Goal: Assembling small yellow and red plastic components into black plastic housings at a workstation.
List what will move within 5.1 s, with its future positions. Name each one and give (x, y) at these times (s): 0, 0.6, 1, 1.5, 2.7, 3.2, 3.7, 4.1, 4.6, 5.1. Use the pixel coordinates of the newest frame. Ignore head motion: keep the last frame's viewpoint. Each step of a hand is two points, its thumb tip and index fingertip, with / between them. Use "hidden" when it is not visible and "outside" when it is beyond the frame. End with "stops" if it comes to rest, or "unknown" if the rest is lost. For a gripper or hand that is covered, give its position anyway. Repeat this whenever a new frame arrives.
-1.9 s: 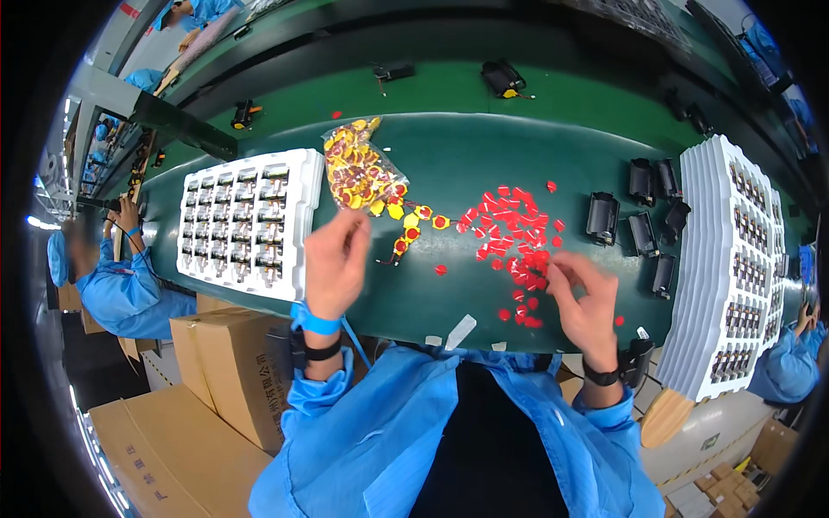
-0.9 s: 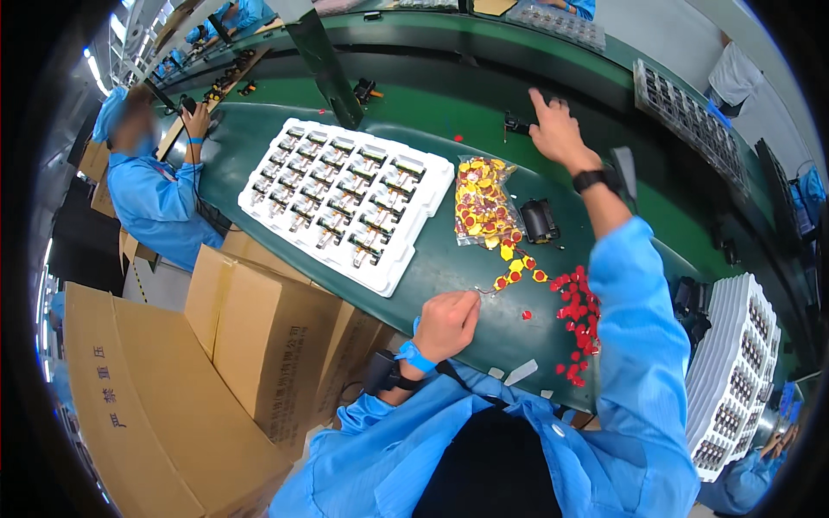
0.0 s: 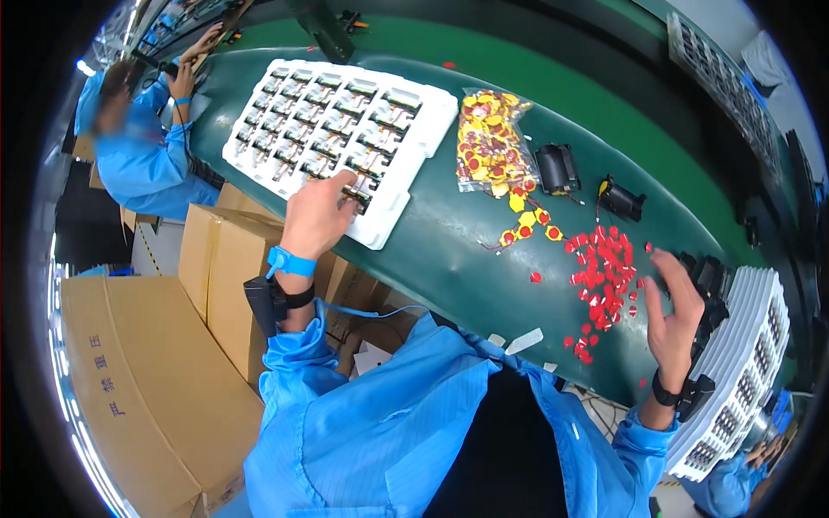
black plastic housing: (622, 199) (622, 199) (622, 199) (622, 199) (612, 338) (643, 345) (645, 345) (633, 348) (636, 360) (626, 364)
small metal printer mechanism: (355, 196) (337, 188) (448, 221) (610, 304) (637, 343) (641, 352) (662, 375) (628, 364) stops
left hand: (351, 205)/(353, 181) (329, 193)/(333, 174) (445, 230)/(425, 236) (599, 315)/(602, 305) (583, 350)/(627, 308) (624, 305)/(656, 284) (609, 343)/(651, 304) (596, 347)/(638, 319) (591, 363)/(641, 329) (586, 375)/(639, 334)
right hand: (654, 283)/(658, 259) (620, 332)/(626, 323) (601, 339)/(605, 331) (577, 336)/(624, 301) (613, 359)/(648, 328) (618, 364)/(666, 348) (641, 379)/(683, 365) (614, 376)/(648, 348) (618, 384)/(653, 342) (601, 393)/(653, 333)

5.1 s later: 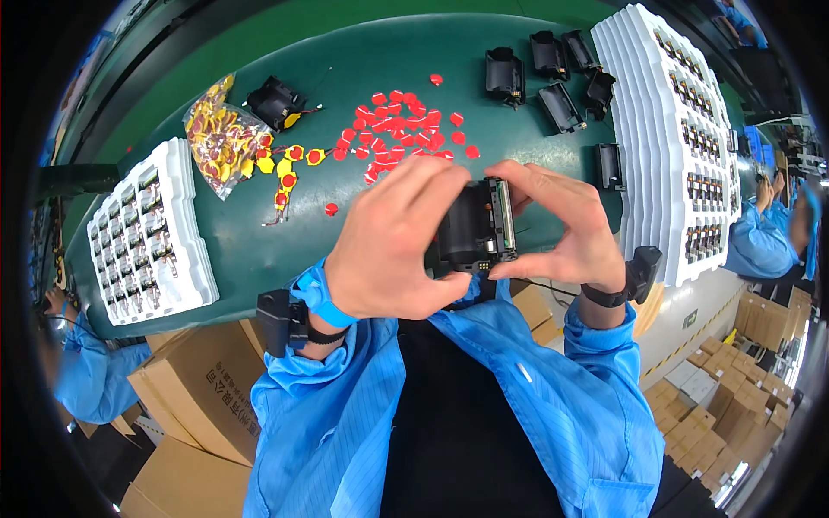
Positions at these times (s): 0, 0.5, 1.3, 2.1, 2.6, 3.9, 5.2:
black plastic housing: (462, 229) (463, 222) (474, 241) outside (263, 11) stops
small metal printer mechanism: (501, 220) (488, 218) (506, 230) outside hidden hidden hidden
yellow wired coin battery: hidden hidden hidden hidden hidden (342, 197) (497, 216)
left hand: (451, 266)/(467, 178) (456, 263)/(458, 173) (476, 234)/(473, 201) (348, 238)/(330, 214) (278, 249)/(271, 244) (368, 224)/(376, 211) (409, 236)/(410, 223)
right hand: (493, 272)/(492, 163) (466, 281)/(488, 153) (501, 244)/(504, 230) outside outside (362, 217)/(340, 201) (513, 220)/(504, 240)

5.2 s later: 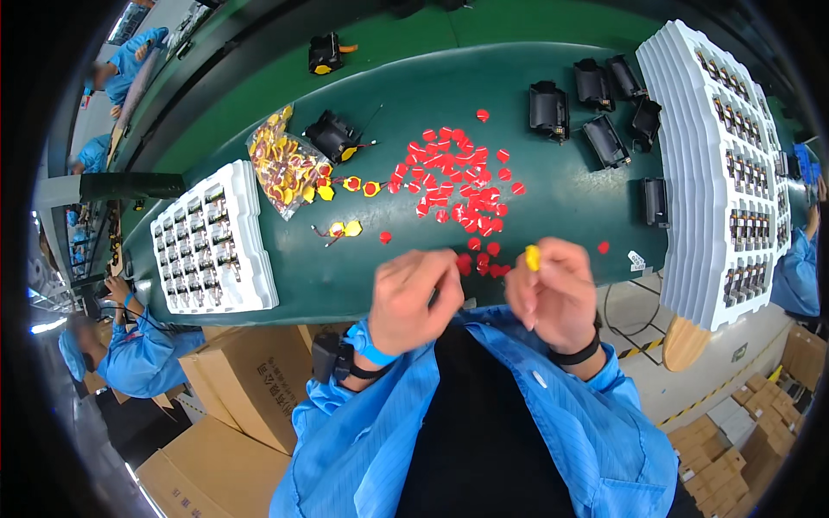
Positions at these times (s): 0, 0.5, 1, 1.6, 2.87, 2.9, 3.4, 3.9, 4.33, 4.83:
black plastic housing: (404, 5) (404, 5) (403, 6) (474, 263) (471, 271) (473, 269) (539, 246) (534, 238) (534, 238) (540, 247)
small metal printer mechanism: (223, 245) (223, 245) (223, 245) (223, 245) (223, 245) (223, 245) (223, 245) (240, 258) (399, 290) (578, 265)
yellow wired coin battery: (532, 258) (559, 222) (552, 212) (491, 210) (467, 298) (470, 296) (520, 280) hidden hidden hidden
left hand: (453, 269)/(453, 258) (427, 60)/(393, 72) (417, 51)/(414, 44) (490, 292)/(495, 263) (463, 311)/(460, 291) (464, 310)/(460, 289) (500, 301)/(493, 256) (237, 262)/(238, 242) (388, 320)/(399, 303) (518, 268)/(535, 203)
right hand: (547, 262)/(537, 280) (565, 231)/(555, 239) (556, 225)/(543, 227) (498, 227)/(502, 220) (474, 312)/(469, 241) (474, 310)/(473, 240) (540, 283)/(550, 232) (600, 252)/(584, 216) (466, 341)/(436, 280) (560, 298)/(580, 250)

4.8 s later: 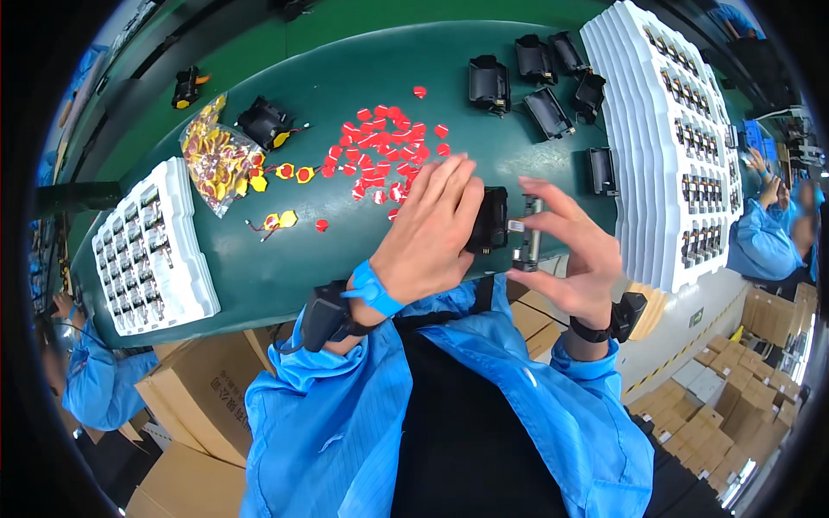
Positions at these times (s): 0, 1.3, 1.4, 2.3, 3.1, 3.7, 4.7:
black plastic housing: (487, 220) (455, 264) (455, 262) (452, 251) (395, 237) outside (271, 13)
small metal printer mechanism: (530, 233) (497, 256) (498, 253) (486, 227) (433, 199) hidden hidden
left hand: (465, 245)/(479, 175) (453, 307)/(450, 208) (454, 307)/(450, 208) (458, 267)/(451, 205) (421, 255)/(391, 191) (277, 261)/(274, 258) (233, 195)/(234, 198)
right hand: (514, 270)/(531, 218) (505, 323)/(489, 252) (507, 322)/(489, 253) (487, 238)/(485, 209) (443, 218)/(454, 217) outside (339, 240)/(328, 226)

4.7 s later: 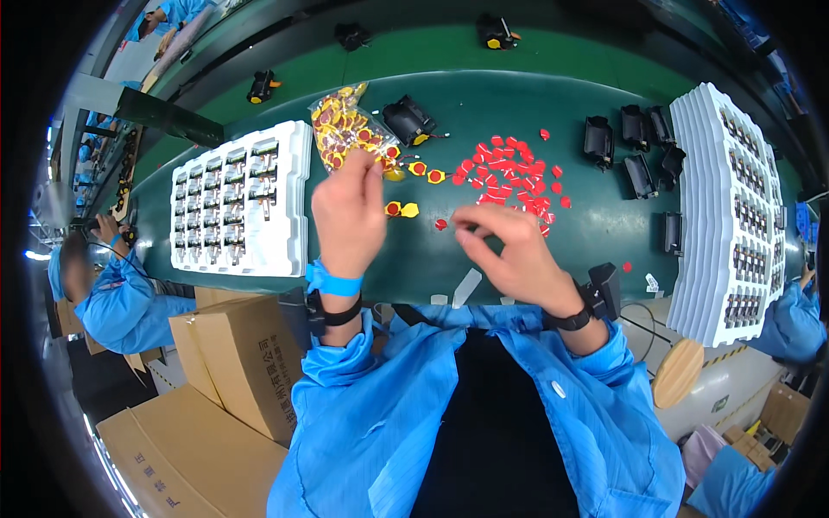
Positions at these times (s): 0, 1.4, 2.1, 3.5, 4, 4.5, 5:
black plastic housing: (351, 35) (351, 35) (351, 35) (443, 98) (507, 205) (508, 213) (528, 239)
yellow wired coin battery: (385, 158) (511, 252) (590, 226) (577, 235) (521, 229) (515, 237) (525, 275)
left hand: (373, 167)/(373, 171) (504, 265)/(504, 269) (475, 206)/(455, 208) (439, 110)/(437, 110) (513, 251)/(515, 229) (508, 265)/(510, 233) (526, 271)/(523, 257)
right hand: (464, 235)/(458, 221) (524, 250)/(515, 266) (602, 230)/(591, 245) (585, 239)/(574, 237) (544, 229)/(545, 229) (527, 244)/(539, 233) (523, 277)/(537, 206)

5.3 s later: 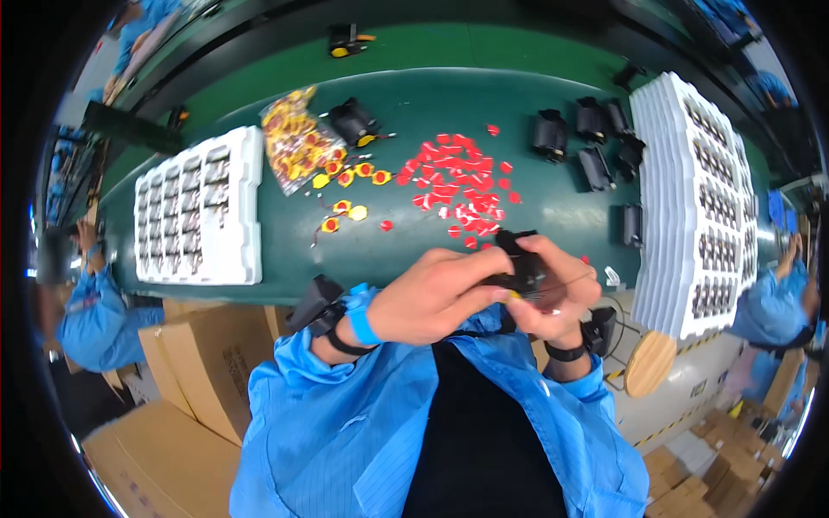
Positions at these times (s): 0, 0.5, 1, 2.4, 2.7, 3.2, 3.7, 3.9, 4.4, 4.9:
black plastic housing: (518, 263) (560, 237) (544, 238) (547, 249) (543, 261) (525, 266) (512, 261) (507, 263) (519, 261) (504, 257)
small metal printer mechanism: (215, 207) (218, 207) (225, 198) (590, 253) (580, 261) (559, 264) (547, 261) (540, 264) (546, 248) (538, 247)
left hand: (503, 295)/(504, 280) (219, 210)/(218, 199) (226, 209)/(231, 189) (529, 269)/(549, 214) (512, 290)/(543, 223) (500, 295)/(525, 226) (497, 297)/(516, 219) (494, 304)/(512, 226) (505, 289)/(525, 218) (507, 251)/(505, 225)
right hand: (509, 305)/(526, 246) (567, 263)/(566, 237) (571, 279)/(565, 226) (569, 289)/(588, 244) (563, 302)/(575, 247) (547, 309)/(553, 253) (536, 307)/(545, 255) (534, 314)/(538, 263) (541, 255)/(537, 252) (529, 263)/(536, 237)

